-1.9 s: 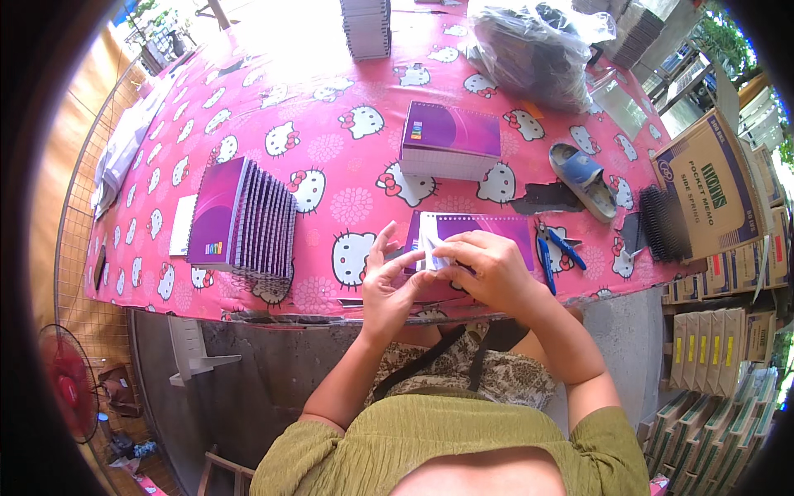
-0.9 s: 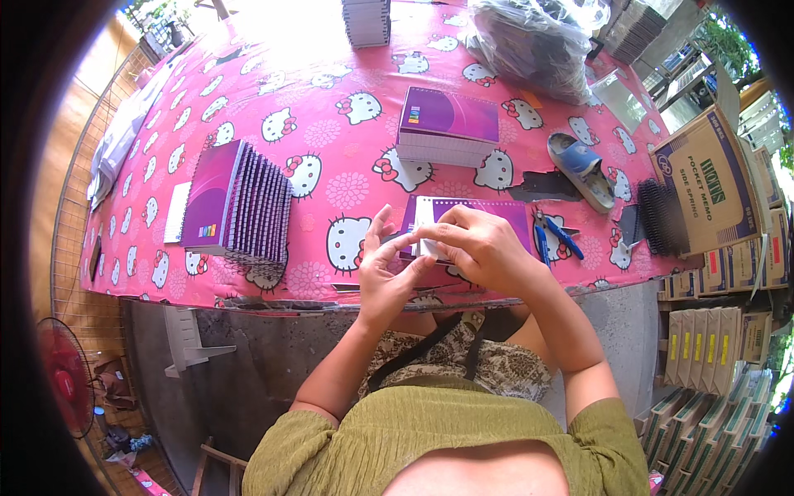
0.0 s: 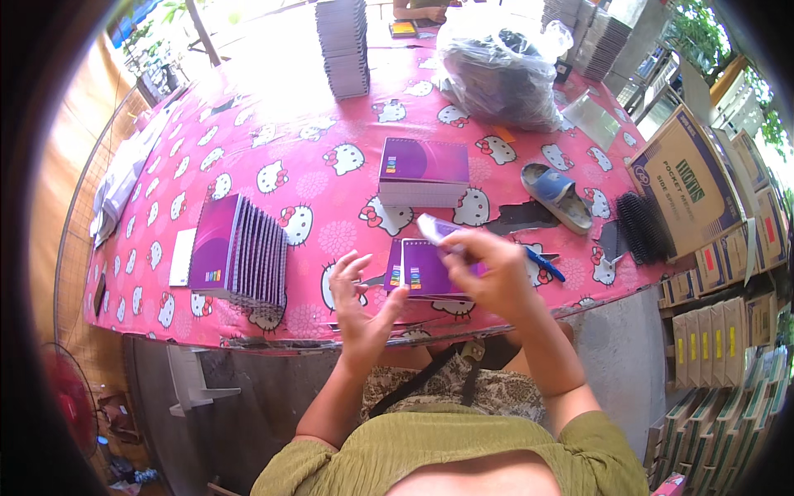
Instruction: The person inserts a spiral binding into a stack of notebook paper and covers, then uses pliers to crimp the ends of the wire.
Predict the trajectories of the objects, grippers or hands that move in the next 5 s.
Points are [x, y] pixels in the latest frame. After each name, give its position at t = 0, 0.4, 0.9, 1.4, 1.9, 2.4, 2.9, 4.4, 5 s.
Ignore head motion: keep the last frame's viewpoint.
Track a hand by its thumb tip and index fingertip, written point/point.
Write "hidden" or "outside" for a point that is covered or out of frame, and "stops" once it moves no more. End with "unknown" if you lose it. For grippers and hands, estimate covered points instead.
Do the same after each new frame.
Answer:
purple-covered pocket notebook: [447, 236] [440, 259] [419, 262] [439, 268] [453, 260] [455, 258] [456, 262] [462, 262] [462, 271]
black spiral binding coil: hidden hidden hidden hidden [626, 212] [606, 202] [508, 275] [504, 271] [549, 284]
left hand: [401, 289]/[367, 255] [394, 264]/[395, 240] [397, 265]/[392, 235] [444, 254]/[440, 245] [452, 247]/[446, 240] [454, 259]/[458, 249] [462, 262]/[460, 251] [462, 263]/[469, 245] [465, 273]/[461, 256]
right hand: [453, 263]/[447, 245] [500, 265]/[520, 224] [439, 269]/[452, 252] [439, 267]/[452, 249] [609, 218]/[611, 215] [601, 198]/[599, 199] [499, 255]/[505, 245] [486, 263]/[495, 256] [566, 216]/[583, 201]

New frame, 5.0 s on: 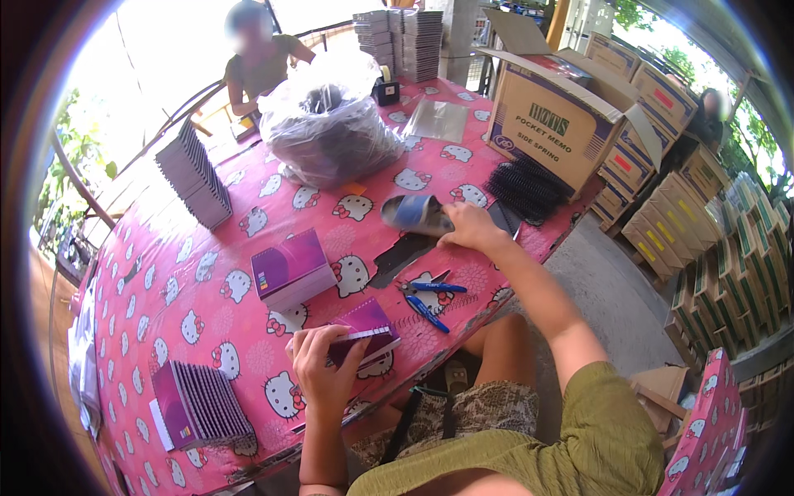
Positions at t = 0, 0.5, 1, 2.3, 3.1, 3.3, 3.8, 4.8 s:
blue and grey slipper: [419, 216] [415, 277] [430, 255] [414, 232] stops
blue-handled pliers: [426, 298] [426, 298] [426, 298] [432, 298] [392, 377] [428, 288] [449, 283] [449, 283]
purple-covered pocket notebook: [354, 343] [356, 336] [347, 345] [327, 334] [308, 352] [204, 363] [180, 402] [172, 381]
black spiral binding coil: [437, 310] [455, 317] [419, 323] [361, 322] [355, 328] [201, 343] hidden hidden
left hand: [359, 342]/[344, 333] [380, 331]/[355, 318] [355, 335]/[332, 327] [363, 359]/[357, 356] [352, 361]/[351, 361] [204, 406]/[209, 415] [233, 404]/[226, 402] [189, 409]/[185, 402]
right hand: [440, 230]/[448, 206] [421, 293]/[409, 274] [400, 292]/[388, 276] [429, 320]/[433, 290] [404, 375]/[394, 375] [426, 306]/[425, 277] [278, 422]/[222, 404] [169, 367]/[162, 342]

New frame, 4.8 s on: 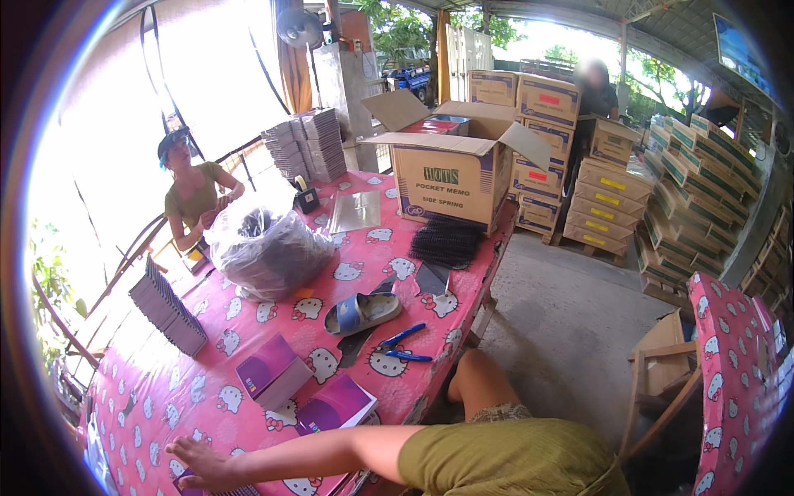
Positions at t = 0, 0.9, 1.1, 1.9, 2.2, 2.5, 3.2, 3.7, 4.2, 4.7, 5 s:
purple-covered pocket notebook: [336, 408] [336, 408] [334, 409] [321, 414] [331, 390] [338, 402] [346, 403] [345, 411] [341, 413] [326, 411] [333, 403]
left hand: outside [300, 445]/[279, 436] [310, 444]/[281, 435] [304, 445]/[280, 432] [316, 437]/[289, 422] [325, 434]/[298, 424] [316, 444]/[303, 440] [317, 447]/[302, 442] [321, 454]/[302, 444] [292, 454]/[289, 445] [296, 450]/[298, 444]
right hand: [188, 476]/[177, 455] [325, 403]/[333, 370] [344, 401]/[360, 374] [344, 399]/[345, 378] [364, 363]/[366, 344] [364, 378]/[367, 360] [350, 398]/[356, 371] [347, 403]/[353, 380] [346, 404]/[351, 380] [341, 406]/[344, 383] [343, 397]/[336, 375]

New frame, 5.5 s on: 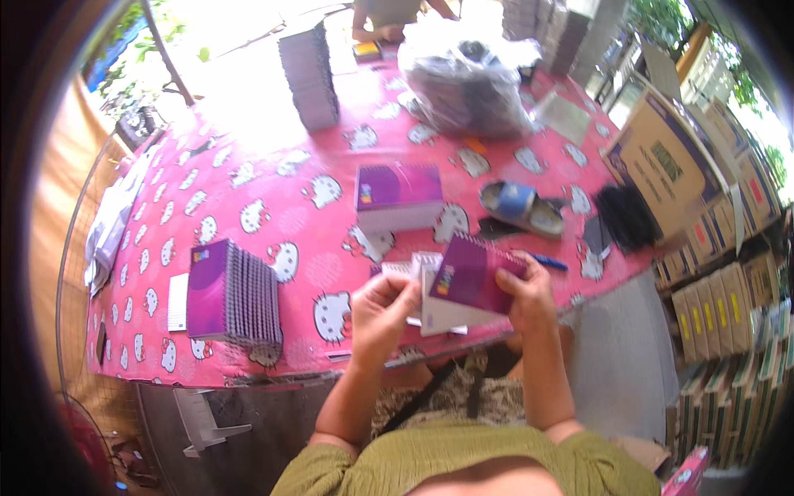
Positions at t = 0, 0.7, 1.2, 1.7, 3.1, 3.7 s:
purple-covered pocket notebook: [474, 278] [464, 270] [466, 267] [452, 267] [439, 264] [433, 270]
left hand: [416, 285]/[418, 286] [379, 285]/[368, 255] [390, 282]/[386, 254] [386, 275]/[376, 267] [409, 272]/[362, 218] [428, 276]/[425, 262]
right hand: [496, 269]/[503, 250] [483, 262]/[495, 249] [481, 264]/[495, 252] [471, 260]/[482, 247] [455, 273]/[479, 243] [435, 290]/[449, 258]

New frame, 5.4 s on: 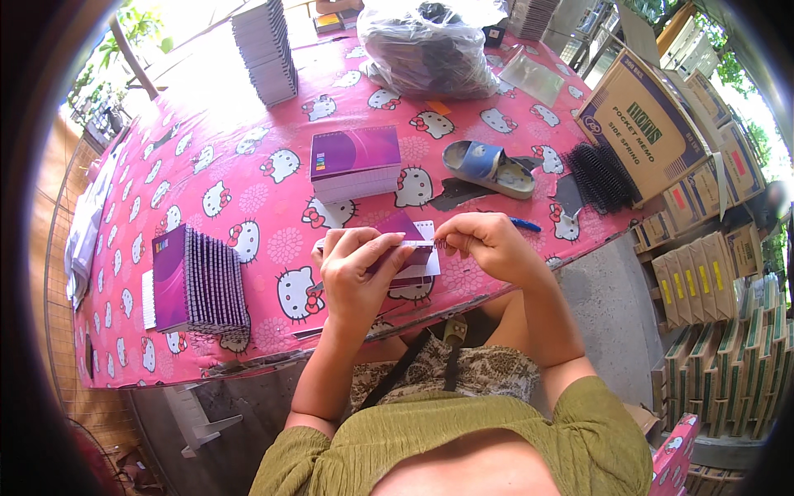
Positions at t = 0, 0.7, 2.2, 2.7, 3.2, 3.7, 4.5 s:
blue and grey slipper: [489, 169] [474, 159] [463, 158] [483, 168] stops
blue-handled pliers: [524, 226] [524, 226] [524, 226] [508, 235] [431, 277] [517, 221] [527, 226]
purple-covered pocket notebook: [395, 252] [391, 249] [403, 249] [381, 212] [388, 218] [159, 264] [160, 282]
purple-covered pocket notebook: [403, 228] [403, 228] [403, 228] [403, 228] [403, 228] [403, 228] [396, 245]
black spiral binding coil: [453, 244] [462, 245] [408, 238] [398, 198] [407, 212] hidden hidden
left hand: [403, 251]/[394, 236] [399, 251]/[392, 235] [352, 233]/[349, 218] [384, 237]/[368, 232] [394, 249]/[392, 244] [128, 296]/[136, 302] [153, 346]/[130, 355]
right hand: [448, 251]/[438, 234] [469, 190]/[467, 176] [483, 180]/[488, 160] [500, 246]/[515, 225] [444, 290]/[433, 266] [511, 228]/[527, 212] [425, 231]/[438, 219]

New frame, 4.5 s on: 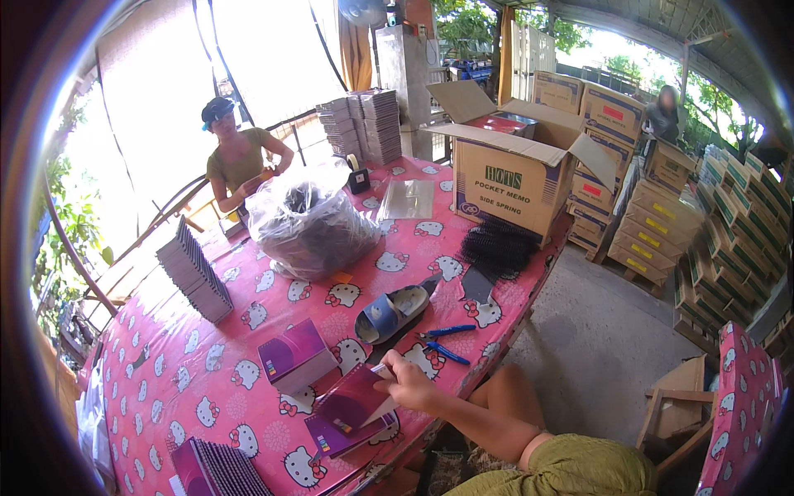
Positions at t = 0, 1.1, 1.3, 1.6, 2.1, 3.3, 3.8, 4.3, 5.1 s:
purple-covered pocket notebook: [350, 407] [370, 415] [375, 413] [370, 414] [379, 415] [355, 415] [344, 414] [318, 422] [317, 423]
black spiral binding coil: hidden hidden hidden hidden [480, 238] [389, 392] [386, 388] [396, 387] [385, 392]
left hand: outside [350, 412]/[347, 405] [352, 411]/[348, 405] [346, 415]/[343, 408] [352, 413]/[349, 402] [365, 411]/[355, 403] [362, 406]/[352, 398] [369, 402]/[359, 395] [369, 405]/[356, 396]
right hand: [374, 383]/[379, 370] [398, 339]/[399, 332] [460, 264]/[471, 261] [480, 259]/[481, 259] [470, 257]/[471, 247] [372, 401]/[374, 393] [370, 394]/[371, 388] [386, 393]/[379, 384] [382, 397]/[380, 387]

